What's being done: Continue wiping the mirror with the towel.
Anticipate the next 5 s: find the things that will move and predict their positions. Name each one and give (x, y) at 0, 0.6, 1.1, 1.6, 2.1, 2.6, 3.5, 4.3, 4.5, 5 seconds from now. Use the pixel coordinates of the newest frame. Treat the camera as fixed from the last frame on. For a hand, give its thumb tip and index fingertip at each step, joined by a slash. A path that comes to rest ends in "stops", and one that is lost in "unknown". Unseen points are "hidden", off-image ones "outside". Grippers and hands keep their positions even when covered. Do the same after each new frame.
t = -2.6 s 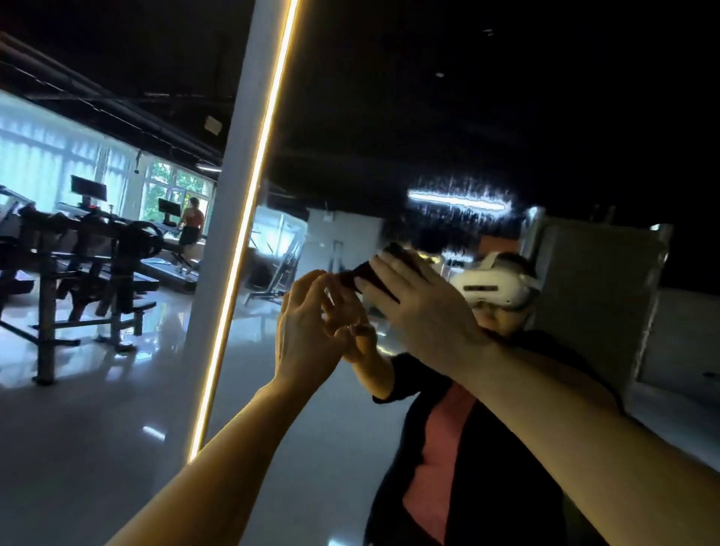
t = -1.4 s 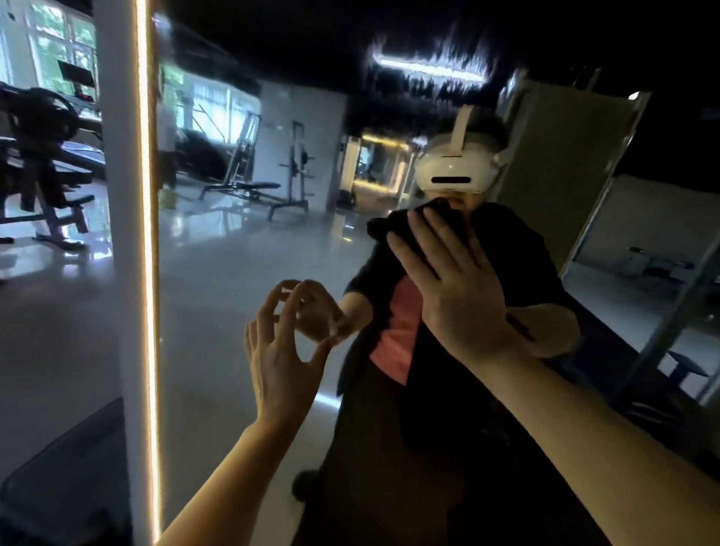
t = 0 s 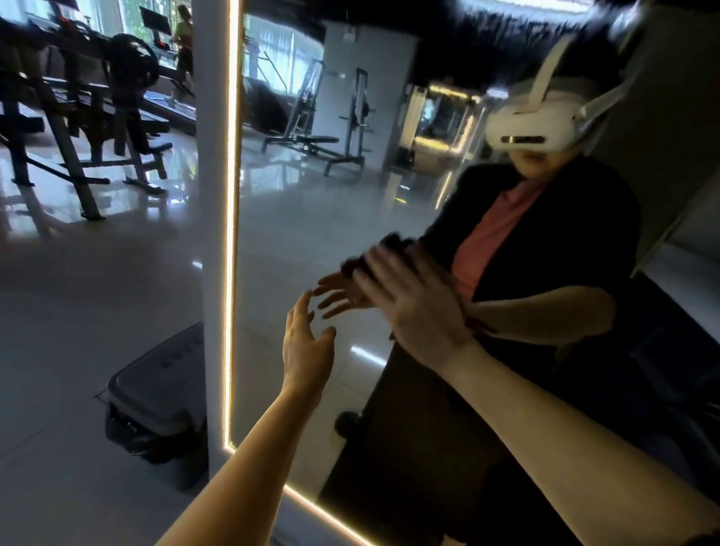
small dark towel: (388, 265) (542, 297) (599, 207) (692, 37) outside outside outside outside outside outside
left hand: (331, 327)/(308, 286) (443, 321)/(426, 266) (491, 258)/(506, 194) (519, 166)/(530, 87) (584, 201)/(601, 126) (522, 302)/(557, 230) (566, 391)/(583, 309) (596, 328)/(622, 237) (629, 285)/(667, 201) (665, 313)/outside
right hand: (393, 287)/(370, 262) (537, 315)/(509, 285) (592, 233)/(555, 198) (633, 88)/outside (704, 139)/outside (690, 243)/(718, 175) outside/(673, 298) outside/(714, 193) outside outside

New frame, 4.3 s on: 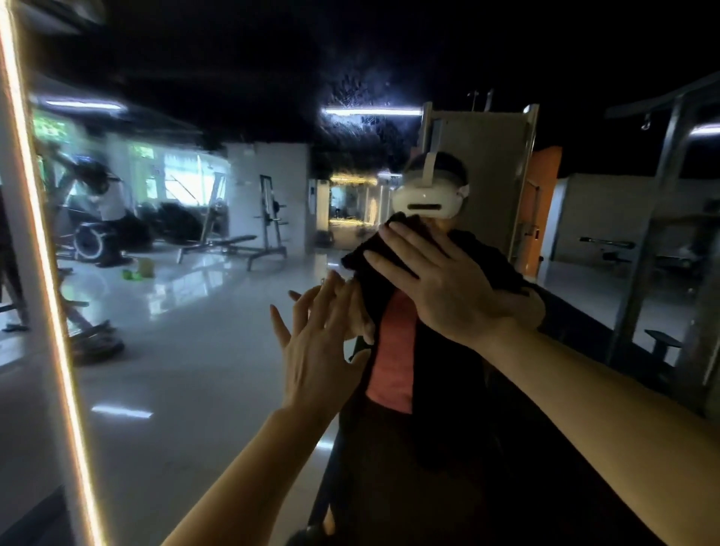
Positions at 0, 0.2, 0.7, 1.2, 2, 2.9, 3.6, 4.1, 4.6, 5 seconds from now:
small dark towel: (394, 248) (428, 167) (510, 234) (495, 354) (537, 423) (559, 390) (524, 307) (516, 159) (636, 188) (703, 227)
left hand: (364, 351)/(344, 281) (364, 313)/(348, 253) (398, 326)/(388, 253) (418, 423)/(414, 343) (416, 486)/(410, 406) (458, 468)/(448, 397) (424, 316)/(443, 237) (473, 245)/(455, 161) (531, 267)/(556, 161) (551, 272)/(575, 156)
right hand: (409, 260)/(377, 242) (421, 195)/(411, 145) (490, 261)/(491, 213) (480, 382)/(465, 338) (539, 455)/(505, 412) (540, 412)/(559, 381) (511, 336)/(491, 296) (509, 197)/(502, 149) (588, 233)/(618, 181) (662, 243)/(697, 207)

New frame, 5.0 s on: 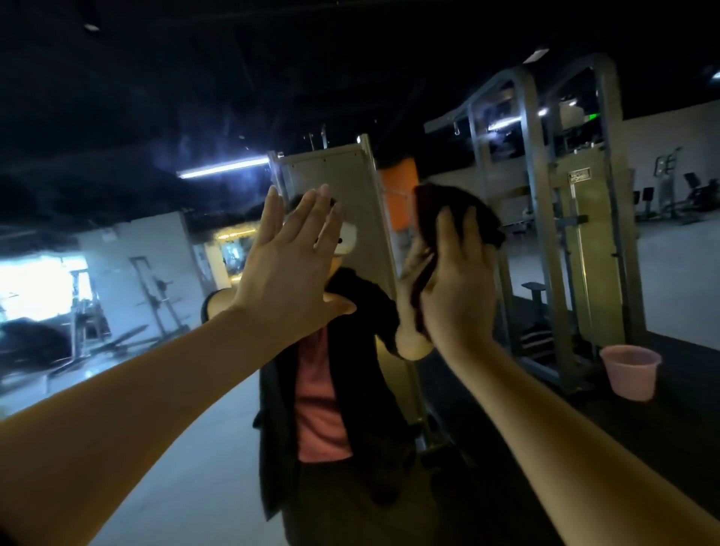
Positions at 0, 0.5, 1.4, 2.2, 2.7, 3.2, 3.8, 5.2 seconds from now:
small dark towel: (456, 227) (471, 296) (488, 452) (531, 224) (500, 126) (454, 141) (481, 71) (323, 97)
left hand: (362, 302)/(335, 196) (353, 369)/(375, 280) (372, 391)/(382, 291) (392, 257)/(388, 180) (458, 229)/(391, 151) (476, 234)/(400, 147) (416, 216)/(330, 129) (349, 101)/(312, 62)
right hand: (434, 249)/(447, 211) (436, 324)/(462, 283) (453, 473)/(489, 435) (517, 243)/(523, 204) (492, 162)/(479, 123) (477, 163)/(439, 136) (475, 90)/(473, 40) (453, 167)/(433, 154)

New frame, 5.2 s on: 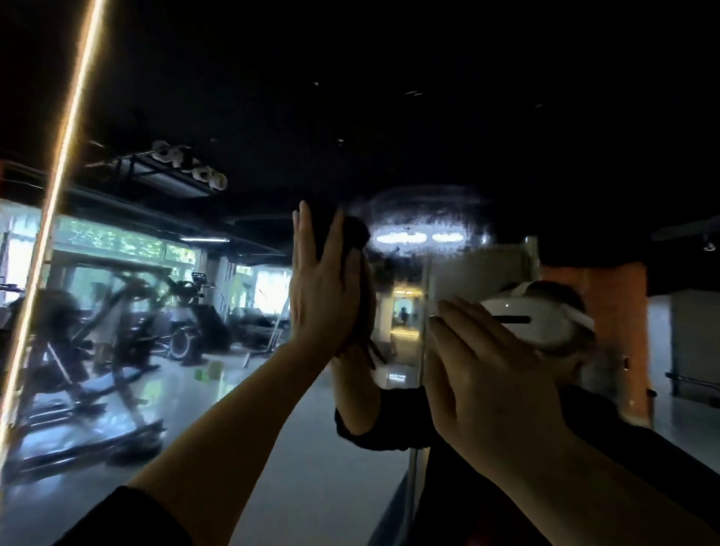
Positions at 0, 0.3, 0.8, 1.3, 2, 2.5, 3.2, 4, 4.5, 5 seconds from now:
small dark towel: (335, 242) (518, 285) (605, 419) (631, 484) outside outside outside outside outside outside
left hand: (355, 249)/(338, 212) (530, 324)/(528, 273) (638, 448)/(590, 379) (671, 516)/(616, 446) outside outside outside outside outside outside
right hand: (432, 345)/(435, 318) (672, 393)/(651, 356) outside outside outside outside outside outside outside outside

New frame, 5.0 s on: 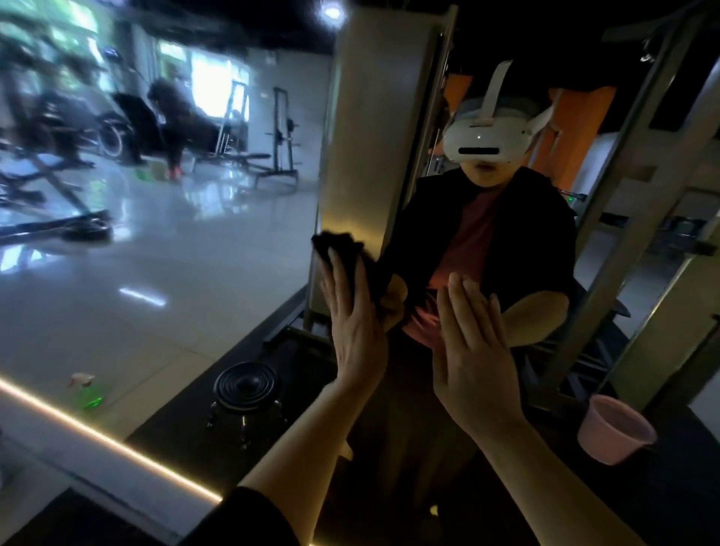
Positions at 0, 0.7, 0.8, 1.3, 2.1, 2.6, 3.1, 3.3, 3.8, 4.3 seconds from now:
small dark towel: (349, 270) (360, 245) (359, 251) (410, 150) (574, 51) (663, 22) outside outside outside outside
left hand: (376, 295)/(355, 253) (383, 286)/(367, 232) (387, 291)/(370, 240) (417, 195)/(418, 138) (564, 124)/(614, 24) (627, 100)/outside outside outside outside outside
right hand: (439, 335)/(449, 284) (436, 297)/(469, 237) (440, 293)/(472, 237) (501, 227)/(535, 174) (565, 192)/(592, 145) (668, 206)/(713, 151) outside outside outside outside

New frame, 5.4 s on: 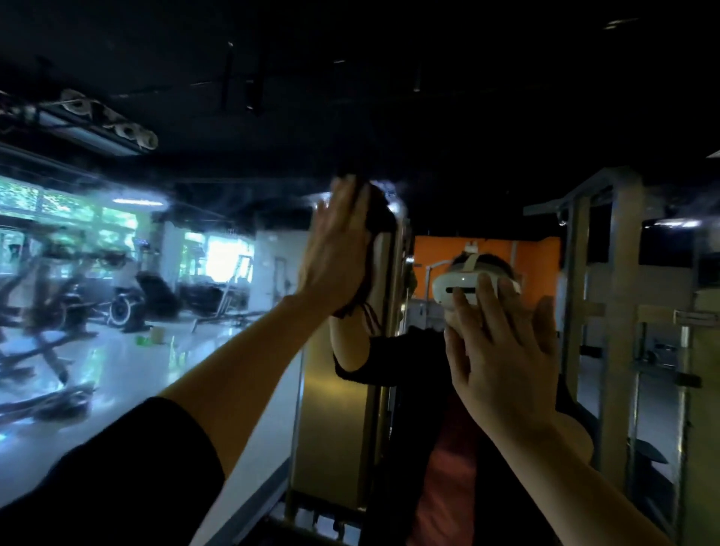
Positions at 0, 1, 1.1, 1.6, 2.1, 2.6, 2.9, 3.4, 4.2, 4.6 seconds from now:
small dark towel: (362, 216) (238, 266) (191, 254) (266, 206) (351, 292) (344, 418) (365, 485) (254, 521) outside outside
left hand: (353, 224)/(348, 179) (232, 273)/(228, 234) (191, 255)/(176, 219) (263, 206)/(244, 173) (359, 313)/(348, 278) (364, 435)/(338, 400) (369, 533)/(371, 488) outside/(242, 503) outside outside
right hand: (455, 326)/(468, 290) (349, 303)/(360, 273) (346, 299)/(358, 272) (432, 312)/(446, 276) (491, 426)/(519, 378) (507, 516)/(516, 458) outside/(456, 489) outside/(330, 526) outside/(300, 511) outside/(474, 545)

